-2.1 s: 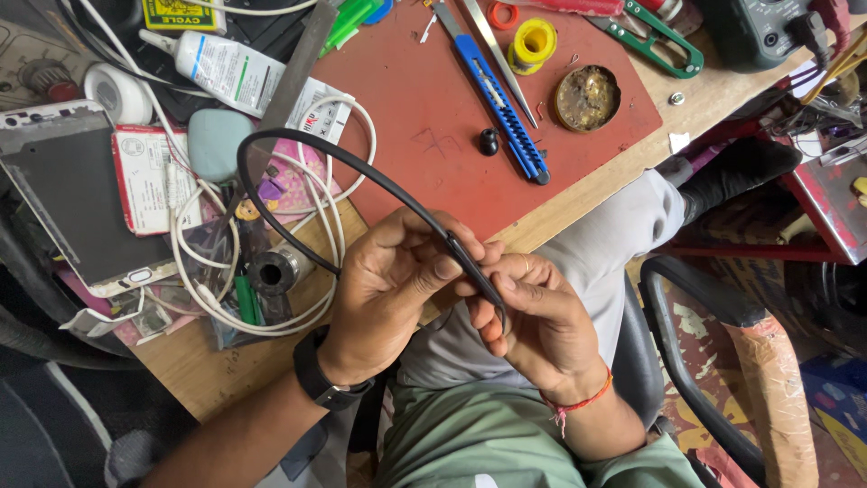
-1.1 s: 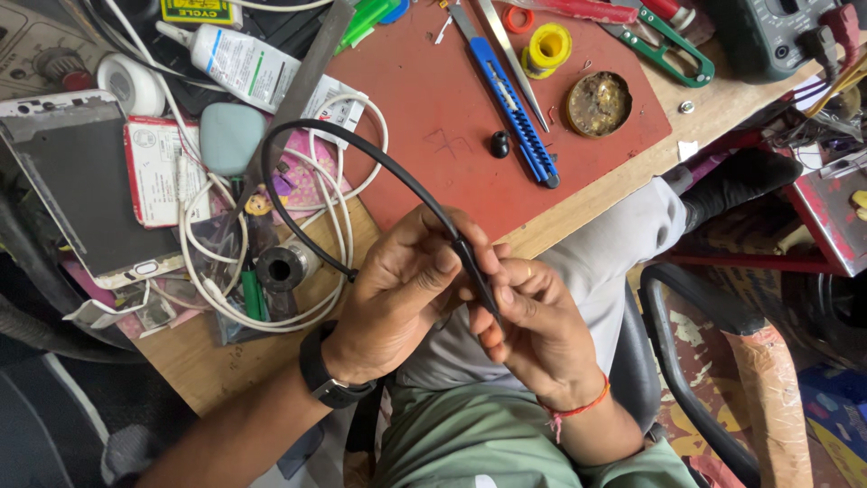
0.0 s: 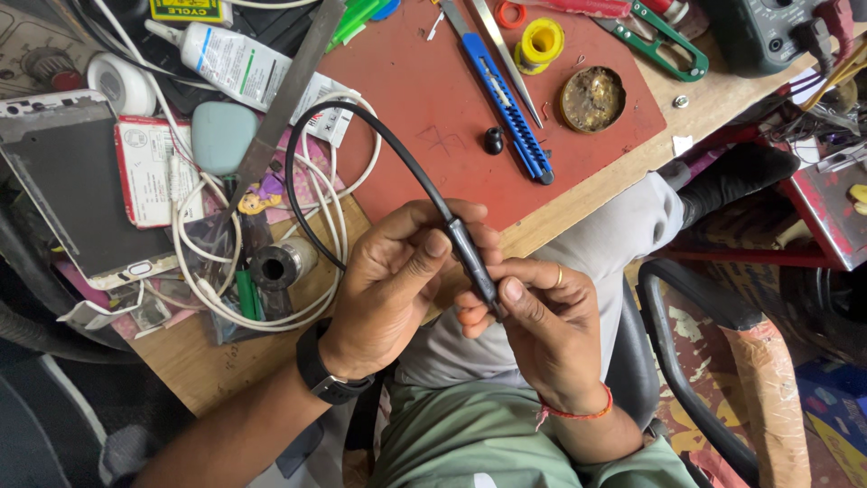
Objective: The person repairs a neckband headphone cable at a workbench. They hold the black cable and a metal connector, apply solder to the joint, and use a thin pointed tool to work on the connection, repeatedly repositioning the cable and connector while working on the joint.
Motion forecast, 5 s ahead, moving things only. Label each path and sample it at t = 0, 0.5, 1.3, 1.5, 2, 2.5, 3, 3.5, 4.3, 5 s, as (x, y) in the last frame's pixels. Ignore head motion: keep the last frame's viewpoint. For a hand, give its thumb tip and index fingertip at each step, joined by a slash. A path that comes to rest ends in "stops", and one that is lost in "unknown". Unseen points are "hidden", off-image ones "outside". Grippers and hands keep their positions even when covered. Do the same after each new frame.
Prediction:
black neckband headphones: (392, 140) (412, 132) (385, 153) (387, 153) (385, 151) (384, 157) (376, 153) (391, 152) (396, 141) (414, 120)
black plastic casing cover: (474, 264) (476, 259) (480, 260) (482, 264) (479, 266) (488, 251) hidden hidden (469, 238) (465, 229)
left hand: (434, 237)/(475, 216) (445, 232)/(481, 206) (460, 263)/(464, 243) (459, 262)/(466, 244) (459, 261)/(468, 242) (458, 260)/(469, 241) (452, 245)/(453, 227) (458, 243)/(454, 232) (451, 223)/(445, 218) (451, 208)/(444, 208)
right hand: (517, 286)/(488, 271) (501, 285)/(490, 266) (485, 286)/(514, 272) (481, 288)/(509, 269) (480, 290)/(505, 273) (480, 264)/(518, 250) (457, 252)/(484, 236) (460, 256)/(479, 245) (456, 241)/(491, 228) (458, 245)/(477, 211)

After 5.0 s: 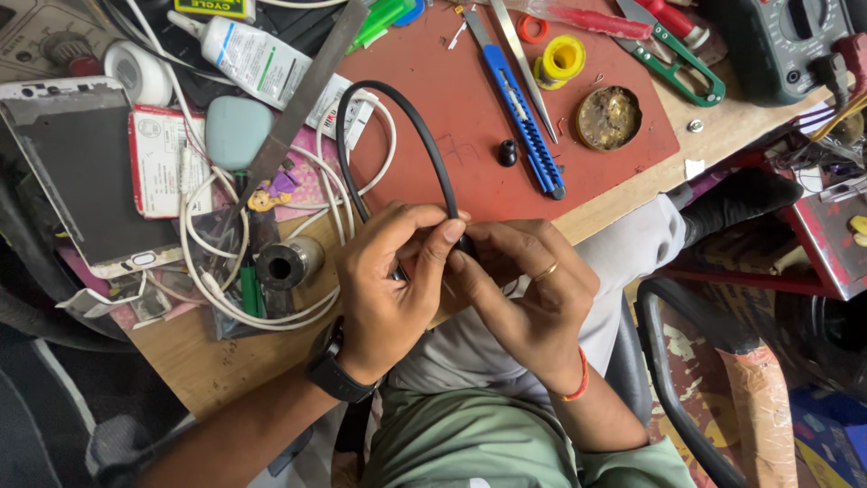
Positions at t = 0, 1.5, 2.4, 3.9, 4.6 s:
black plastic casing cover: (469, 247) (477, 202) (514, 205) stops
left hand: (456, 224)/(448, 223) (456, 221)/(461, 218) (461, 230)/(471, 224) (456, 239)/(466, 230) (473, 245)/(471, 239)
right hand: (460, 259)/(481, 228) (485, 253)/(496, 223) (493, 244)/(499, 243) (494, 281)/(506, 261) (491, 262)/(509, 253)

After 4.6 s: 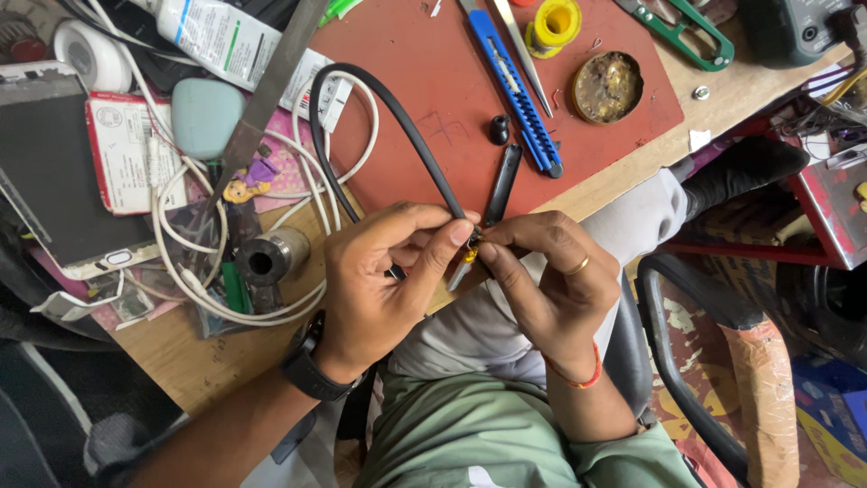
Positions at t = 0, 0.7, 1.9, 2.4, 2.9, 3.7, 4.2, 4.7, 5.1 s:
black neckband headphones: (410, 131) (402, 131) (387, 136) (385, 137) (395, 141) (406, 142) (414, 141) (406, 143) (404, 144)
left hand: (463, 229)/(462, 222) (453, 225)/(458, 220) (448, 228)/(451, 219) (447, 229)/(451, 221) (451, 230)/(454, 222) (459, 232)/(461, 227) (464, 234)/(467, 234) (469, 250)/(466, 226) (471, 253)/(465, 225)
right hand: (484, 244)/(502, 235) (509, 251)/(500, 243) (516, 289)/(535, 254) (514, 287)/(536, 258) (506, 276)/(524, 253) (495, 256)/(509, 241) (491, 250)/(504, 241) (488, 255)/(496, 245) (484, 256)/(506, 246)

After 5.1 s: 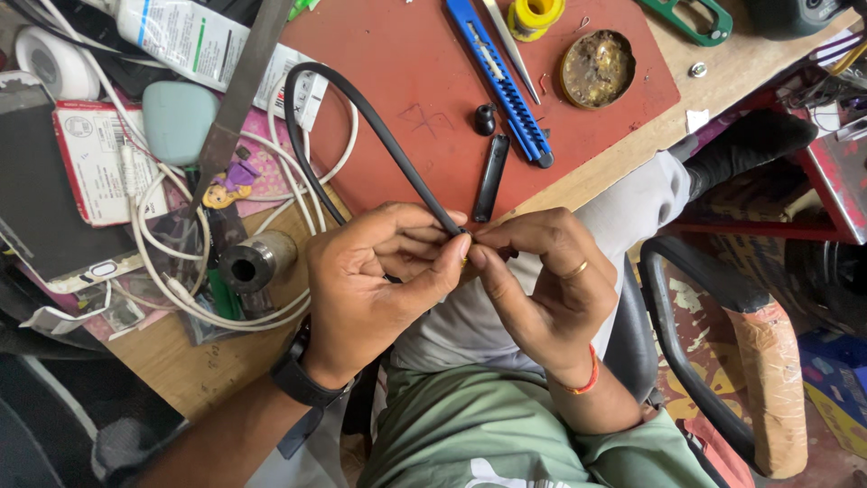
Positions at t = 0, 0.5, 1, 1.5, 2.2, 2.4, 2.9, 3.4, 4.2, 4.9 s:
black neckband headphones: (386, 138) (394, 139) (404, 143) (396, 151) (383, 154) (385, 153) (360, 186) (356, 192) (354, 192) (361, 182)
left hand: (460, 247)/(453, 219) (457, 270)/(464, 223) (470, 284)/(479, 241) (466, 269)/(472, 242) (466, 259)/(460, 240) (466, 258)/(460, 240) (472, 281)/(464, 247) (474, 298)/(480, 268) (477, 291)/(472, 270) (475, 296)/(485, 262)
right hand: (474, 250)/(495, 239) (485, 247)/(505, 235) (498, 268)/(514, 248) (491, 276)/(511, 259) (477, 298)/(504, 284) (502, 280)/(527, 270) (503, 273)/(537, 274) (516, 262)/(545, 269) (526, 279)/(556, 276) (524, 278)/(546, 273)

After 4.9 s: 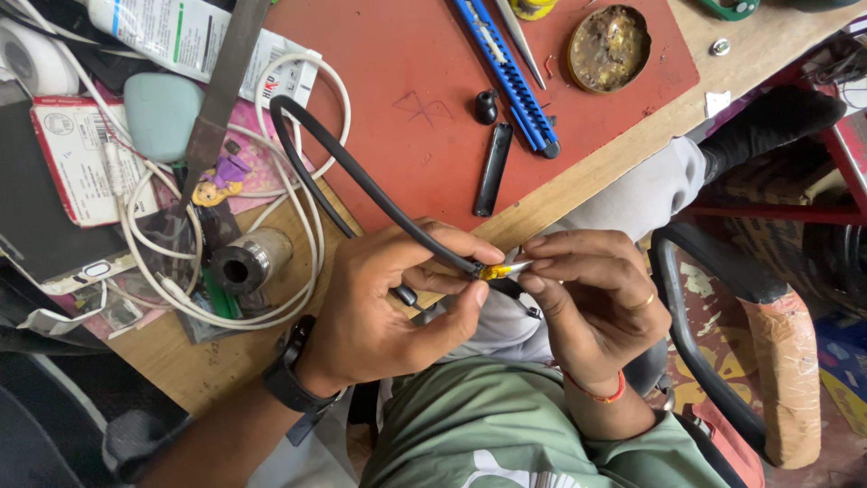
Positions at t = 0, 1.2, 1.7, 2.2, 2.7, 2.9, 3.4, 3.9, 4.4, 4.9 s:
black neckband headphones: (356, 172) (339, 184) (340, 183) (351, 175) (364, 161) (354, 165) (354, 169) (346, 170) (351, 170) (371, 161)
left hand: (475, 289)/(486, 254) (470, 269)/(477, 228) (471, 267)/(473, 228) (472, 270)/(476, 238) (470, 267)/(471, 235) (468, 264)/(471, 236) (467, 260)/(473, 242) (465, 258)/(474, 238) (463, 270)/(474, 234) (461, 272)/(481, 232)
right hand: (527, 269)/(550, 264) (504, 274)/(529, 280) (502, 279)/(523, 274) (508, 262)/(544, 265) (501, 271)/(527, 281) (496, 279)/(519, 286) (506, 263)/(530, 273) (484, 274)/(507, 270) (480, 278)/(500, 267) (492, 274)/(512, 262)

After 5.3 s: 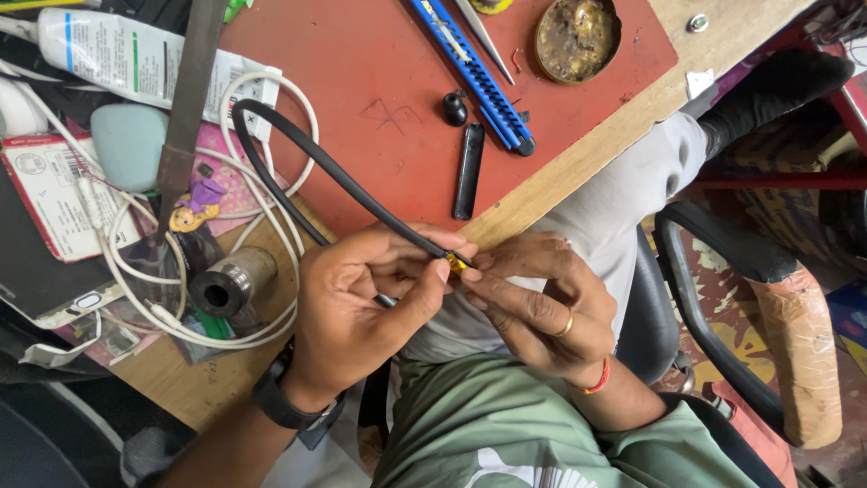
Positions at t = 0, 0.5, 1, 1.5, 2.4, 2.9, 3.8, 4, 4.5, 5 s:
black neckband headphones: (335, 172) (320, 178) (306, 188) (294, 207) (306, 196) (309, 199) (316, 198) (315, 192) (360, 137) (356, 115)
left hand: (442, 270)/(455, 237) (448, 268)/(451, 234) (439, 263)/(439, 230) (435, 276)/(438, 248) (446, 268)/(456, 242) (449, 271)/(456, 237) (458, 276)/(462, 237) (453, 274)/(458, 232) (462, 263)/(478, 219) (452, 251)/(472, 213)
right hand: (475, 293)/(479, 276) (487, 298)/(526, 259) (496, 286)/(545, 274) (494, 301)/(509, 267) (492, 285)/(508, 275) (498, 289)/(506, 266) (499, 286)/(514, 260) (491, 291)/(508, 259) (506, 273)/(530, 238) (533, 260)/(524, 236)

